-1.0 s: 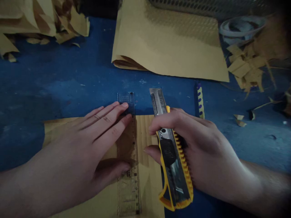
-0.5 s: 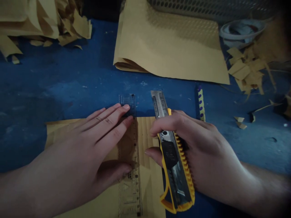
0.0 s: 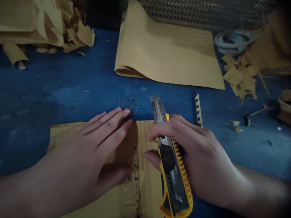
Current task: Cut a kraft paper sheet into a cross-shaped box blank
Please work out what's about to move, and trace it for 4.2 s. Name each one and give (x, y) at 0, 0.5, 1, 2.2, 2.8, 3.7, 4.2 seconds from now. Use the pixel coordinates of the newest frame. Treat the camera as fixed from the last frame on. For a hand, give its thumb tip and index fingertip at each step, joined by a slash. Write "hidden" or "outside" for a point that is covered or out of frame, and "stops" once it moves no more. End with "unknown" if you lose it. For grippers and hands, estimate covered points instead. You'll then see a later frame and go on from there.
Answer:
yellow utility knife: (170, 159) (164, 175) (167, 178) (167, 178) (168, 178) (168, 168) (171, 153)
clear plastic ruler: (129, 160) (129, 162) (129, 163) (129, 162) (129, 162) (131, 177) (125, 178)
left hand: (126, 158)/(131, 123) (130, 162)/(132, 125) (129, 161)/(132, 124) (128, 159)/(132, 122) (128, 160)/(132, 123) (139, 201)/(134, 145) (126, 193)/(128, 143)
right hand: (149, 148)/(151, 142) (144, 156)/(148, 158) (147, 167)/(149, 165) (150, 157)/(149, 160) (151, 160)/(148, 160) (153, 150)/(146, 151) (150, 143)/(149, 127)

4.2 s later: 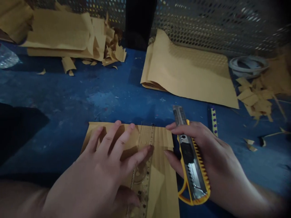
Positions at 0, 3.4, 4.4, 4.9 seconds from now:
yellow utility knife: (190, 157) hidden (200, 172) (200, 171)
clear plastic ruler: (143, 176) (132, 151) (128, 150) (127, 150)
left hand: (141, 191)/(148, 145) (119, 207)/(126, 156) (115, 204)/(126, 158) (117, 203)/(127, 159)

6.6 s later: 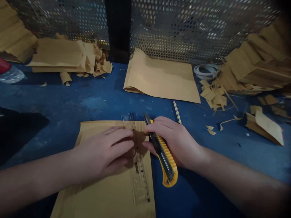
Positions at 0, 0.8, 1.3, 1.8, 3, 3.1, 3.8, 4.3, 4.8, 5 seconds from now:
yellow utility knife: (161, 150) (166, 145) (161, 146) (157, 143) (156, 144) (156, 144) (153, 151) (146, 160) (145, 164) (146, 165)
left hand: (129, 152)/(131, 148) (128, 151)/(134, 130) (130, 149)/(135, 131) (128, 148)/(134, 132) (126, 147)/(134, 131) (127, 148)/(134, 131) (129, 149)/(134, 131) (129, 150)/(132, 134) (128, 149)/(134, 132) (127, 148)/(134, 132)
right hand: (142, 141)/(144, 136) (146, 135)/(147, 130) (147, 145)/(143, 129) (148, 138)/(145, 126) (147, 137)/(147, 129) (146, 137)/(147, 130) (145, 142)/(149, 147) (142, 147)/(141, 153) (148, 162)/(143, 170) (149, 163)/(144, 169)

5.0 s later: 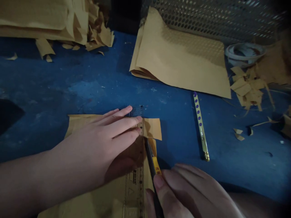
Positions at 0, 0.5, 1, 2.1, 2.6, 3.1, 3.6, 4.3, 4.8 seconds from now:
yellow utility knife: (157, 179) (156, 178) (179, 167) (215, 133) (218, 154) (238, 205) (197, 157) (169, 135) (168, 137)
clear plastic ruler: (135, 162) (134, 162) (134, 162) (134, 168) (138, 174) (138, 174) (138, 174) (124, 186) (123, 162)
small rectangular kraft paper piece: (152, 128) (152, 128) (152, 128) (166, 127) (150, 139) (143, 165) (73, 71) stops
left hand: (133, 154)/(141, 133) (134, 153)/(142, 132) (132, 157)/(140, 133) (134, 168)/(150, 143) (144, 157)/(145, 145) outside/(154, 169) (71, 105)/(66, 83) (117, 196)/(127, 170) (101, 185)/(108, 155)
right hand: (161, 176)/(155, 186) (144, 171)/(139, 175) (174, 173)/(165, 170) (168, 124)/(194, 105) (165, 154)/(188, 119) (194, 208)/(177, 151) (166, 149)/(160, 122) (152, 135)/(152, 119) (153, 135)/(152, 121)

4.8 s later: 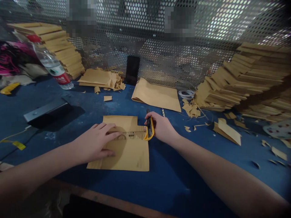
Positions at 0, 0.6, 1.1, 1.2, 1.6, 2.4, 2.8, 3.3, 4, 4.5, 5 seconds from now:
yellow utility knife: (150, 127) (145, 139) (146, 128) (146, 129) (141, 138) (137, 127) (139, 123) (138, 127) (137, 124) stops
clear plastic ruler: (127, 135) (124, 126) (129, 129) (129, 130) (129, 131) (127, 133) (126, 126) stops
kraft paper sheet: (121, 144) (117, 136) (117, 137) stops
left hand: (114, 150)/(120, 134) (107, 132)/(114, 122) (118, 139)/(126, 125) (117, 140)/(126, 126) unknown
right hand: (142, 124)/(142, 120) (139, 132)/(140, 128) (139, 125)/(141, 120) (139, 126)/(140, 121) (132, 137)/(132, 128) (131, 128)/(130, 121) (134, 125)/(132, 118) (132, 132)/(131, 120) (132, 129)/(131, 120) (127, 127)/(125, 120) (131, 129)/(132, 121)

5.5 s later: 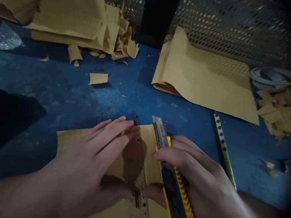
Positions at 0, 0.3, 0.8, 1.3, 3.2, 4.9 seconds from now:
yellow utility knife: (170, 177) (170, 177) (170, 178) (170, 178) (195, 179) (187, 183)
left hand: (141, 168)/(145, 130) (129, 175)/(133, 134) (131, 176)/(135, 135) (131, 175)/(135, 135) (126, 172)/(135, 139) (127, 173)/(132, 141)
right hand: (151, 173)/(157, 161) (150, 173)/(156, 160) (148, 173)/(155, 161) (149, 175)/(155, 161) (166, 168)/(167, 155) (159, 175)/(164, 154)

